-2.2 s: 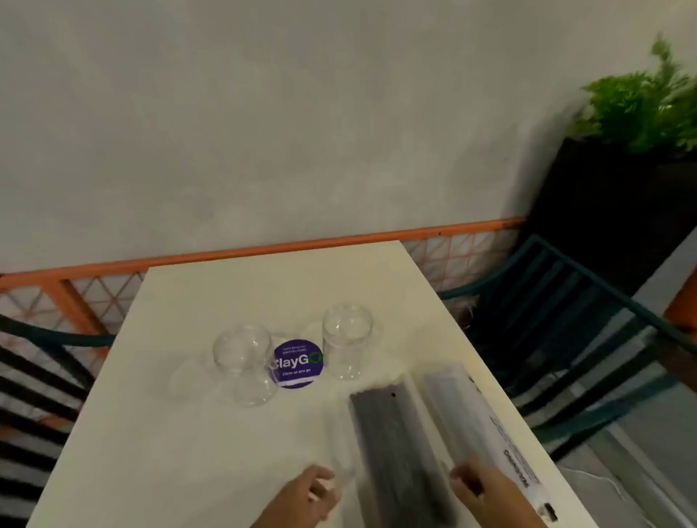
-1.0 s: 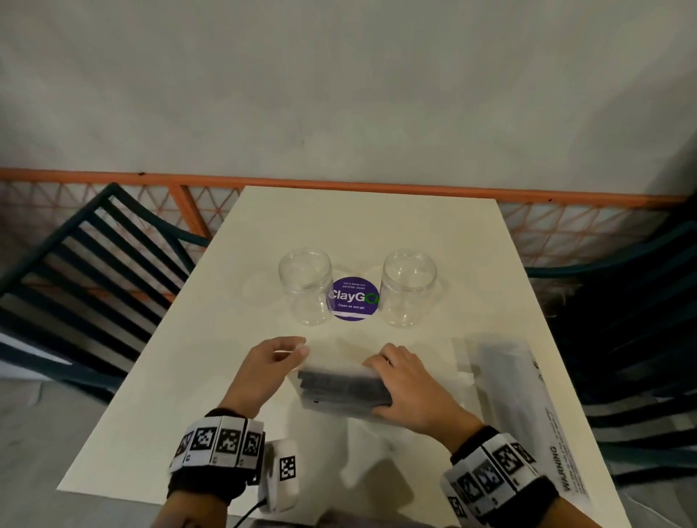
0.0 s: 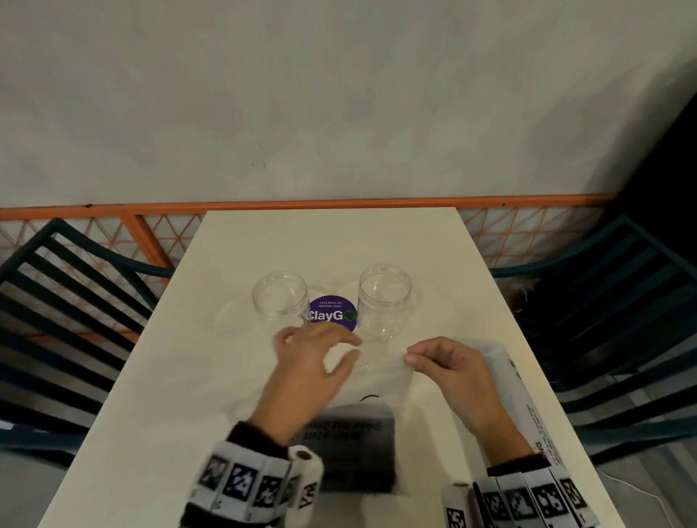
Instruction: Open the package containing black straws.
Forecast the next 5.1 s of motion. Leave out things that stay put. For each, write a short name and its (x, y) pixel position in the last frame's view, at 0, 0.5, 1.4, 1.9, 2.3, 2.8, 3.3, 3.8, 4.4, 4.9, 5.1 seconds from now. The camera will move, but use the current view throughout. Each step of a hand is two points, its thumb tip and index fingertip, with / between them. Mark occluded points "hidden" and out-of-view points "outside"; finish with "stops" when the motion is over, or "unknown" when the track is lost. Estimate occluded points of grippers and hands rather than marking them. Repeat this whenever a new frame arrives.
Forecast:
frosted plastic bag with printed logo: (346, 425) (356, 425) (347, 410) (347, 405) (342, 411) (342, 406) (330, 394) (331, 388) (324, 396) (337, 372) (329, 376)
bundle of black straws: (346, 451) (353, 455) (348, 437) (349, 447) (343, 447) (346, 442) (327, 420) (330, 412) (313, 428) (339, 399) (304, 403)
left hand: (361, 355)/(364, 348) (380, 367)/(381, 371) (273, 363)/(265, 357) (290, 350)/(296, 351) (303, 377)/(295, 344) (275, 363)/(276, 366) (259, 377)/(254, 371) (263, 353)/(258, 332) (279, 356)/(277, 344) (261, 356)/(269, 357) (267, 356)/(286, 353)
right hand: (405, 358)/(408, 354) (419, 360)/(421, 364) (423, 357)/(435, 359) (409, 362)/(418, 356) (382, 367)/(397, 361) (396, 358)/(391, 358) (417, 356)/(408, 357) (410, 348)/(409, 336) (389, 363)/(390, 359) (391, 339)/(388, 333) (381, 345)/(378, 350)

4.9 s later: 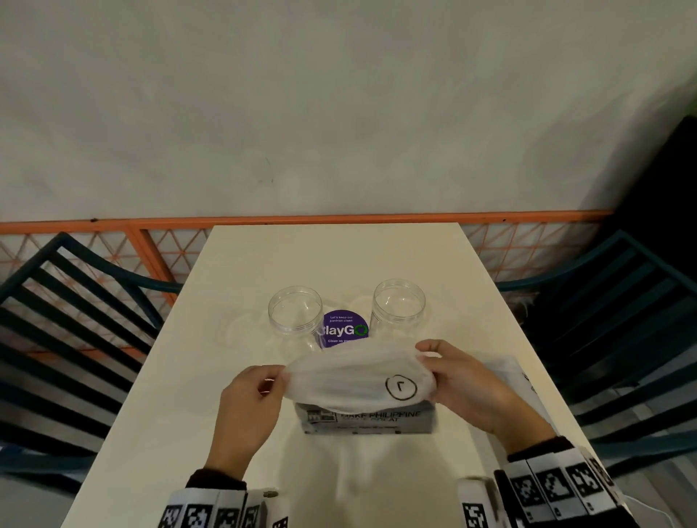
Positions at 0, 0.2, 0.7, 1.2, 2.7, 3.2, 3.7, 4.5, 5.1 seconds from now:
frosted plastic bag with printed logo: (362, 388) (354, 392) (354, 405) (342, 405) (349, 410) (349, 409) (352, 419) (347, 424) (345, 421)
bundle of black straws: (365, 416) (330, 420) (352, 427) (342, 416) (349, 410) (349, 402) (352, 423) (347, 417) (345, 401)
left hand: (284, 373)/(291, 373) (291, 372)/(308, 369) (296, 402)/(303, 398) (281, 389)/(280, 386) (283, 393)/(279, 400) (281, 412)/(272, 401) (279, 400)/(265, 403) (288, 416)/(268, 411) (280, 408)/(301, 381)
right hand: (414, 354)/(410, 349) (404, 360)/(400, 365) (416, 384)/(426, 360) (409, 383)/(402, 370) (403, 379)/(402, 374) (412, 381)/(429, 375) (414, 380)/(428, 395) (401, 396)/(413, 388) (388, 396)/(387, 373)

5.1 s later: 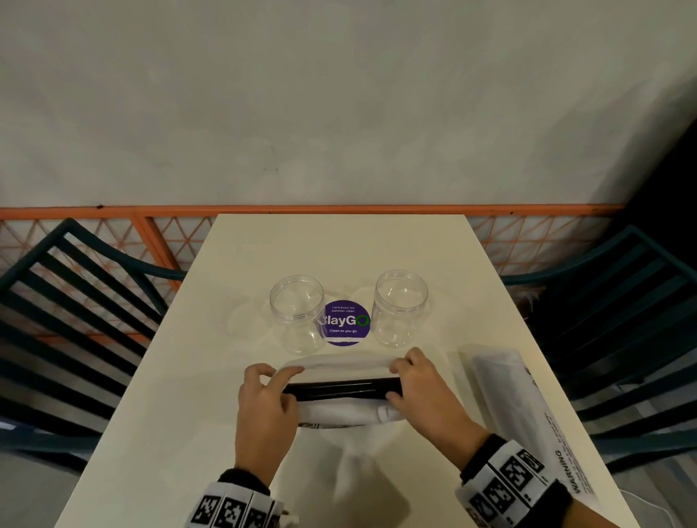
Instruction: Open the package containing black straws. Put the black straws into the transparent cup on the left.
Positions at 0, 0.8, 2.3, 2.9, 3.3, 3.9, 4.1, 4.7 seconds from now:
frosted plastic bag with printed logo: (344, 409) (318, 422) (331, 399) (335, 397) (330, 388) (308, 395) (312, 391) (325, 404)
bundle of black straws: (344, 390) (322, 399) (360, 386) (367, 377) (374, 368) (333, 364) (334, 362) (342, 369)
left hand: (279, 395)/(300, 369) (299, 399)/(319, 375) (299, 389)/(286, 390) (310, 384)/(302, 380) (299, 369)/(296, 359) (281, 383)/(277, 387) (294, 385)/(295, 367) (298, 383)/(299, 335)
right hand: (387, 386)/(387, 364) (320, 403)/(310, 383) (352, 388)/(350, 368) (349, 392)/(347, 362) (351, 376)/(352, 352) (329, 430)/(333, 337) (331, 419)/(340, 328) (338, 421)/(345, 350)

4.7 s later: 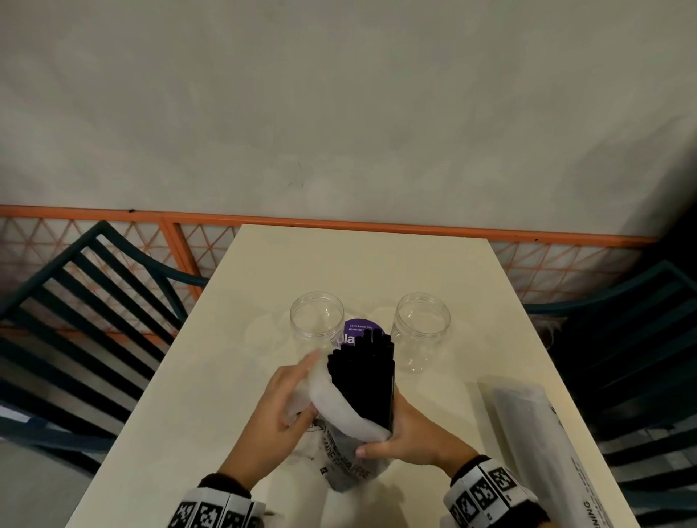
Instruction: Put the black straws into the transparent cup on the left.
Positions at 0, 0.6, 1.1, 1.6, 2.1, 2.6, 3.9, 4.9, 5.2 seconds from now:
frosted plastic bag with printed logo: (342, 430) (349, 429) (342, 433) (363, 424) (392, 434) (384, 443) (404, 263) (362, 231) (343, 228)
bundle of black straws: (362, 394) (356, 391) (346, 387) (356, 373) (362, 377) (366, 383) (356, 284) (334, 285) (325, 286)
left hand: (317, 406)/(321, 356) (320, 417)/(313, 381) (306, 390)/(286, 395) (352, 410)/(335, 404) (395, 450)/(388, 428) (393, 451)/(404, 431) (303, 295)/(298, 260) (337, 317)/(308, 290) (323, 312)/(295, 287)
right hand: (354, 448)/(364, 374) (364, 426)/(364, 384) (381, 436)/(364, 406) (387, 403)/(405, 407) (394, 412)/(403, 400) (388, 437)/(389, 401) (393, 297)/(387, 265) (353, 288)/(332, 269) (337, 287)/(318, 268)

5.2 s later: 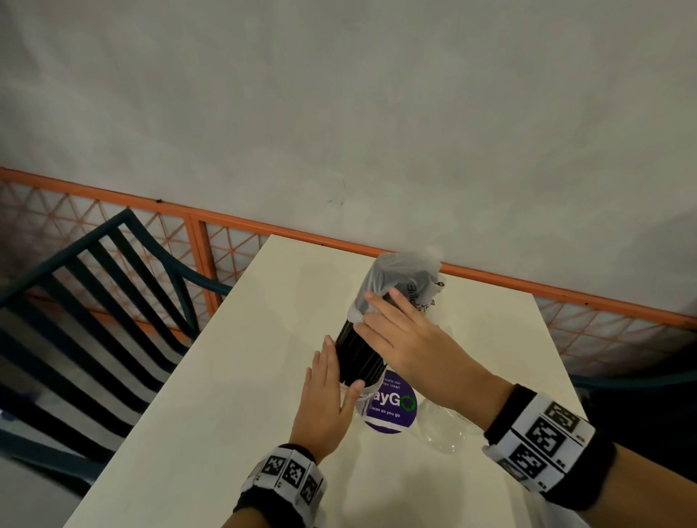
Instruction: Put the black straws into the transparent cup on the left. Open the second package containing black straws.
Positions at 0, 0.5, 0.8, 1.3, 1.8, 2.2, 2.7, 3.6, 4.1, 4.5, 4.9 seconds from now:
frosted plastic bag with printed logo: (401, 283) (372, 306) (360, 317) (383, 261) (391, 492) outside outside outside outside outside outside
bundle of black straws: (366, 344) (357, 349) (363, 364) stops
left hand: (359, 376)/(329, 337) (360, 379)/(323, 323) (332, 356)/(333, 332) (336, 304)/(338, 302) (262, 512)/(263, 525) outside outside outside outside outside/(248, 494) outside
right hand: (383, 353)/(364, 325) (386, 390)/(352, 366) (403, 365)/(387, 348) (425, 334)/(416, 295) (474, 431)/(489, 450) outside outside outside outside outside outside

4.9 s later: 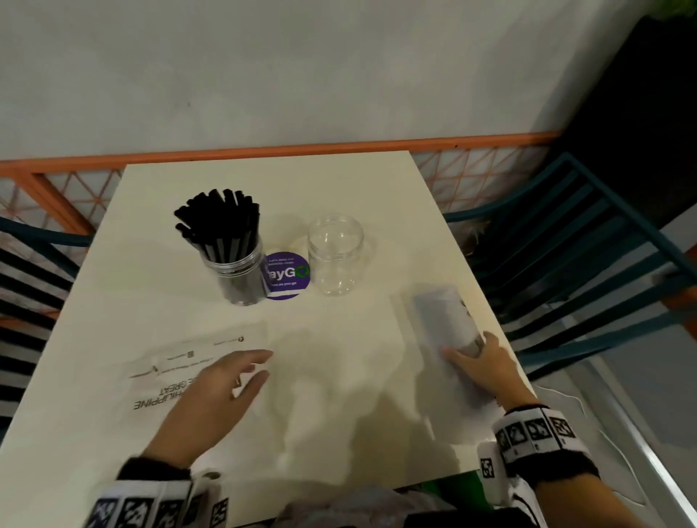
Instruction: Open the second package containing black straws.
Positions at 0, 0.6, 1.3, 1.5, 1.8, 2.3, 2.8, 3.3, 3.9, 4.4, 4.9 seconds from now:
black-zippered frosted package of straws: (457, 359) (420, 360) (402, 367) (404, 359) (432, 351) (438, 341) (438, 337) (441, 339) (447, 334) (438, 334) (477, 329)
left hand: (270, 375)/(279, 358) (346, 332)/(335, 317) (290, 317)/(298, 314) (332, 302)/(332, 288) (445, 300)/(436, 300) (328, 298)/(325, 300) (326, 307)/(307, 298) (336, 314)/(329, 307) (347, 298)/(355, 313) (318, 307)/(313, 308) (338, 290)/(329, 281)
right hand: (442, 352)/(480, 340) (400, 380)/(383, 337) (449, 315)/(441, 312) (449, 302)/(434, 297) (440, 304)/(439, 300) (487, 276)/(490, 274) (459, 297)/(472, 289) (453, 298)/(460, 291) (449, 296)/(459, 286) (459, 288)/(464, 281) (488, 275)/(465, 260)

